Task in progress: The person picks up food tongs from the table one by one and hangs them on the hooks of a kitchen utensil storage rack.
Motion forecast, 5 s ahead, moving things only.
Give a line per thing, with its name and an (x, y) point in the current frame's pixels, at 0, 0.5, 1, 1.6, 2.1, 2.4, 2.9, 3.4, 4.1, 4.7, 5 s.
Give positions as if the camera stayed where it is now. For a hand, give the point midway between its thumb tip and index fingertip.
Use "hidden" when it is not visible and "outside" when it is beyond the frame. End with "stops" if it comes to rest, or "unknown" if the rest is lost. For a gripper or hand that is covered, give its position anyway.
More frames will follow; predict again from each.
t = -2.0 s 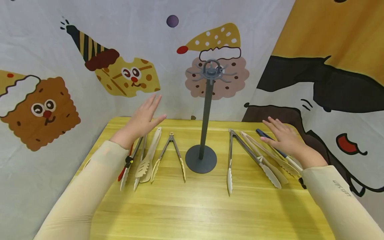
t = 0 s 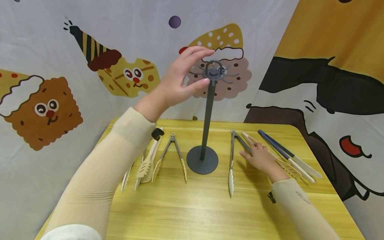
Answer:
steel tongs with white tips: (240, 157) (240, 157) (240, 157) (240, 157) (240, 157) (242, 158) (243, 158) (243, 158) (245, 156) (248, 153) (248, 152)
left hand: (211, 66) (215, 69) (216, 72) (219, 72) stops
right hand: (243, 143) (243, 146) (243, 151) (242, 153) (242, 152) (242, 152) (243, 154) (242, 154) (244, 148) (246, 144) (246, 143)

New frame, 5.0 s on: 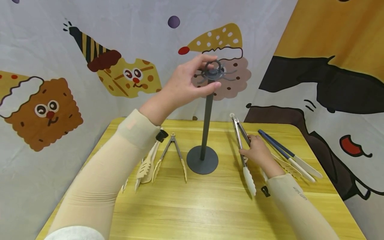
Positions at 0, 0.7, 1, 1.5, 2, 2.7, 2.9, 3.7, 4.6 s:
steel tongs with white tips: (247, 151) (247, 148) (247, 146) (246, 143) (245, 140) (244, 136) (244, 134) (242, 129) (241, 123)
right hand: (246, 143) (246, 139) (245, 138) (244, 137) (243, 134) (242, 132) (242, 131) (242, 128) (243, 125)

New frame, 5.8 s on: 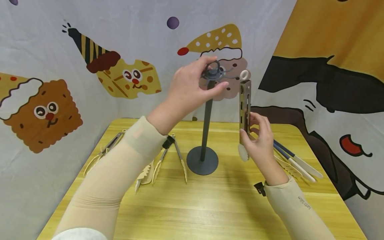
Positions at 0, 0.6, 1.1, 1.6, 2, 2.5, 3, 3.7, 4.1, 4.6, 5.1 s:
steel tongs with white tips: (244, 116) (242, 116) (239, 116) (237, 116) (236, 116) (234, 116) (233, 116) (230, 116) (227, 117) (223, 118) (221, 119)
right hand: (246, 122) (245, 123) (241, 123) (239, 123) (238, 123) (236, 122) (235, 123) (232, 124) (228, 124) (224, 124) (221, 125)

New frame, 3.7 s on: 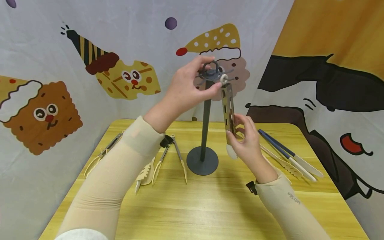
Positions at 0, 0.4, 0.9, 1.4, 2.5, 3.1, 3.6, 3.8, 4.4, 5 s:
steel tongs with white tips: (229, 116) (225, 117) (222, 119) (219, 119) (217, 116) (216, 117) (217, 119) (216, 119) (213, 117) (209, 117)
left hand: (219, 72) (220, 73) (220, 73) (220, 73) (220, 73) (220, 73) (221, 73) (220, 73) (215, 70) (207, 66)
right hand: (231, 124) (227, 124) (222, 124) (220, 125) (246, 120) (256, 132) (261, 139) (261, 141) stops

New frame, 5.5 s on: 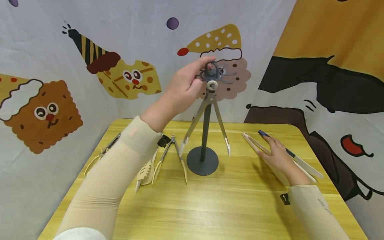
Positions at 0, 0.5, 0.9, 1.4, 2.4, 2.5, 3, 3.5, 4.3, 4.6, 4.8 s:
beige plastic tongs: (268, 157) (268, 157) (268, 157) (268, 157) (270, 157) (269, 157) (269, 157) (268, 157) (269, 150) (266, 147) (264, 145)
right hand: (263, 143) (265, 148) (268, 152) (269, 158) (270, 158) (270, 158) (270, 159) (270, 158) (271, 151) (268, 148) (266, 146)

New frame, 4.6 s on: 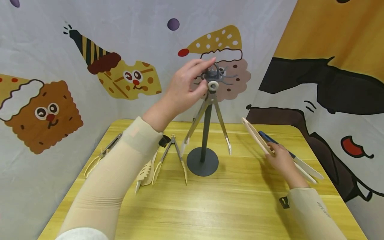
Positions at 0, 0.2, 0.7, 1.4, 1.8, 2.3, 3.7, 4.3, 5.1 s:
beige plastic tongs: (267, 148) (265, 146) (262, 142) (260, 133) (258, 128) (255, 124) (251, 114) (248, 112) (246, 112)
right hand: (268, 149) (266, 147) (264, 143) (263, 138) (262, 135) (260, 134) (254, 128) (250, 126) (249, 126)

